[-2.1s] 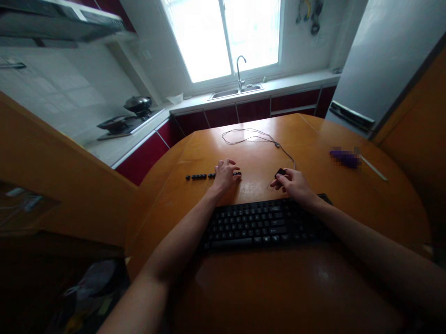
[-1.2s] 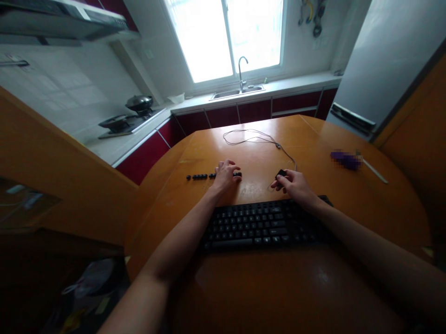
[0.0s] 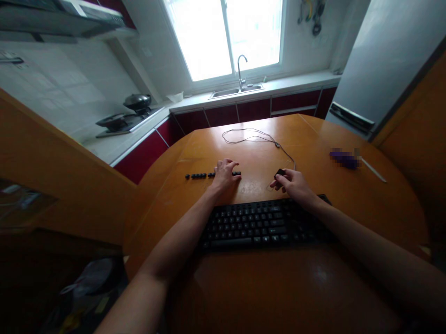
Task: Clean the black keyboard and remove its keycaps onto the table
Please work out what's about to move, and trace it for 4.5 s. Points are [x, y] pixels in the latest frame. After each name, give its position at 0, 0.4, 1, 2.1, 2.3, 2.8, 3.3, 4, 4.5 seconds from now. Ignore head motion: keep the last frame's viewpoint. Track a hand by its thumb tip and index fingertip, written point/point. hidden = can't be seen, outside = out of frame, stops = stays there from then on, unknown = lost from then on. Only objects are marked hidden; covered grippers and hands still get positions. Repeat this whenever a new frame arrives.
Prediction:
black wire keycap puller: [280, 173] [281, 171] [295, 161] [284, 191] [284, 185] [285, 176] [284, 176] [292, 171] [292, 171]
black keycap: hidden hidden hidden hidden [283, 199] [277, 192] [276, 192] [245, 174] [245, 174]
left hand: [239, 177]/[238, 166] [242, 174]/[242, 165] [272, 196]/[276, 195] [268, 187]/[271, 186] [268, 188]/[272, 187] [277, 197]/[277, 191] [275, 196]/[280, 191] [246, 173]/[246, 171] [245, 176]/[245, 173]
right hand: [273, 175]/[276, 180] [275, 173]/[278, 178] [287, 161]/[288, 168] [284, 194]/[285, 199] [284, 190]/[284, 194] [280, 179]/[282, 184] [279, 179]/[281, 184] [286, 172]/[287, 177] [284, 172]/[286, 179]

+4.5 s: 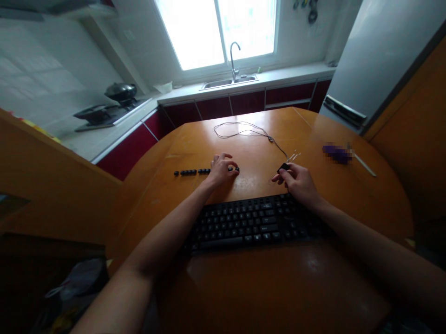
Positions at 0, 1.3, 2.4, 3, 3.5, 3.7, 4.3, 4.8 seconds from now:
black wire keycap puller: [284, 167] [281, 176] [279, 171] stops
black keycap: hidden hidden [272, 187] [242, 169] stops
left hand: [237, 172]/[237, 169] [244, 167]/[246, 165] [273, 192]/[274, 187] [244, 172]/[242, 170] [243, 172]/[241, 168] stops
right hand: [277, 168]/[279, 175] [279, 183]/[282, 187] [275, 175]/[275, 179] stops

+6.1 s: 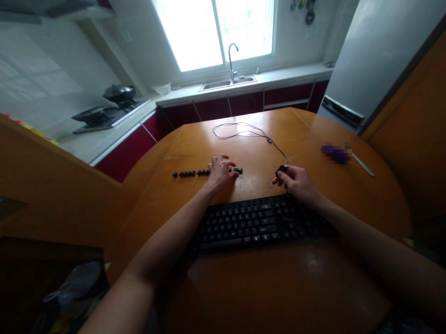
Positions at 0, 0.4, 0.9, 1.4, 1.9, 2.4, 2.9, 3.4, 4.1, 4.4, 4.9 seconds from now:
black wire keycap puller: [282, 170] [281, 169] [293, 173] [288, 179] [288, 166] [280, 171] stops
black keycap: hidden hidden hidden [287, 196] [280, 183] [268, 185] [267, 185] [270, 187] [246, 171] stops
left hand: [237, 173]/[235, 168] [238, 173]/[236, 170] [241, 166]/[238, 164] [242, 164]/[241, 165] [254, 170]/[255, 168] [266, 191]/[269, 184] [268, 192]/[269, 185] [271, 193]/[271, 185] [248, 175]/[247, 171] [247, 174]/[245, 170] [246, 172]/[244, 169]
right hand: [277, 173]/[275, 179] [276, 172]/[276, 179] [289, 180]/[288, 184] [286, 187]/[286, 192] [280, 172]/[283, 178] [273, 172]/[273, 180] stops

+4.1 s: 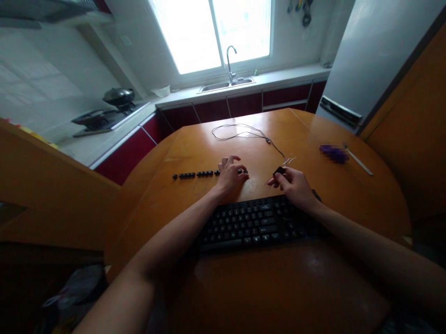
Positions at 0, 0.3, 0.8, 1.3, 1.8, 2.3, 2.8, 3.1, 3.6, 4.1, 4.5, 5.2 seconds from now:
black wire keycap puller: [280, 171] [279, 171] [279, 171] [279, 172] [279, 172] [277, 175] [277, 177] [255, 180] [184, 207] [184, 211] [181, 209] [190, 196]
left hand: [248, 176]/[246, 172] [247, 174]/[245, 171] [246, 173]/[244, 170] [246, 173]/[243, 169] [223, 151]/[225, 150] [180, 182]/[184, 181] [180, 211]/[186, 209] [184, 204]/[187, 206] [181, 198]/[186, 199] stops
right hand: [273, 173]/[273, 180] [273, 174]/[273, 180] [273, 174]/[273, 181] [272, 174]/[273, 181] [272, 174]/[273, 182] [271, 177]/[272, 185] [271, 180]/[271, 185] [250, 184]/[252, 189] [182, 211]/[187, 217] [185, 216]/[189, 220] [182, 215]/[189, 221] [188, 200]/[190, 211]

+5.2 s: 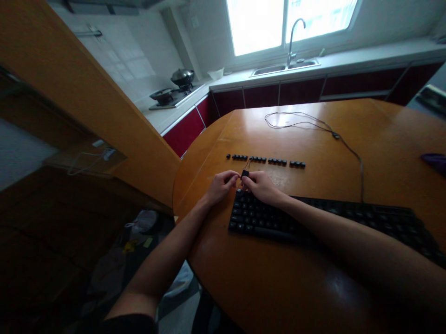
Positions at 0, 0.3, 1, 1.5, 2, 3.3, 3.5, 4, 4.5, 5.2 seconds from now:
black wire keycap puller: [245, 174] [256, 163] [251, 168] stops
black keycap: [239, 190] [245, 177] [243, 181] [243, 182] [244, 183] [226, 160] stops
left hand: [238, 177]/[240, 179] [238, 175]/[240, 175] [244, 185]/[241, 178] [244, 184]/[245, 179] [245, 185]/[247, 181] [227, 162]/[225, 155] stops
right hand: [243, 178]/[243, 189] [252, 165]/[250, 173] [247, 172]/[246, 179] stops

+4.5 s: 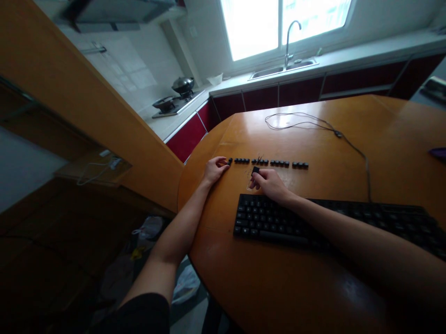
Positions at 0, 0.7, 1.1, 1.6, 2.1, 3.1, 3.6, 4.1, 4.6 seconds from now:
black wire keycap puller: [256, 171] [256, 171] [254, 172] [254, 173] [254, 173] [249, 181] [243, 191] [246, 187] [256, 171]
black keycap: hidden hidden hidden hidden hidden hidden hidden [245, 197] [248, 186]
left hand: [230, 166]/[227, 160] [230, 166]/[228, 160] [230, 166]/[228, 160] [230, 166]/[227, 160] [230, 166]/[227, 161] [224, 157]/[224, 159] [221, 156]/[223, 158] [243, 168]/[245, 167] [245, 169]/[246, 169]
right hand: [253, 175]/[251, 183] [253, 175]/[252, 183] [252, 176]/[251, 184] [252, 177]/[250, 185] [252, 178]/[250, 186] [248, 186]/[251, 196] [246, 197]/[254, 202] [247, 194]/[252, 202] [252, 176]/[250, 183]

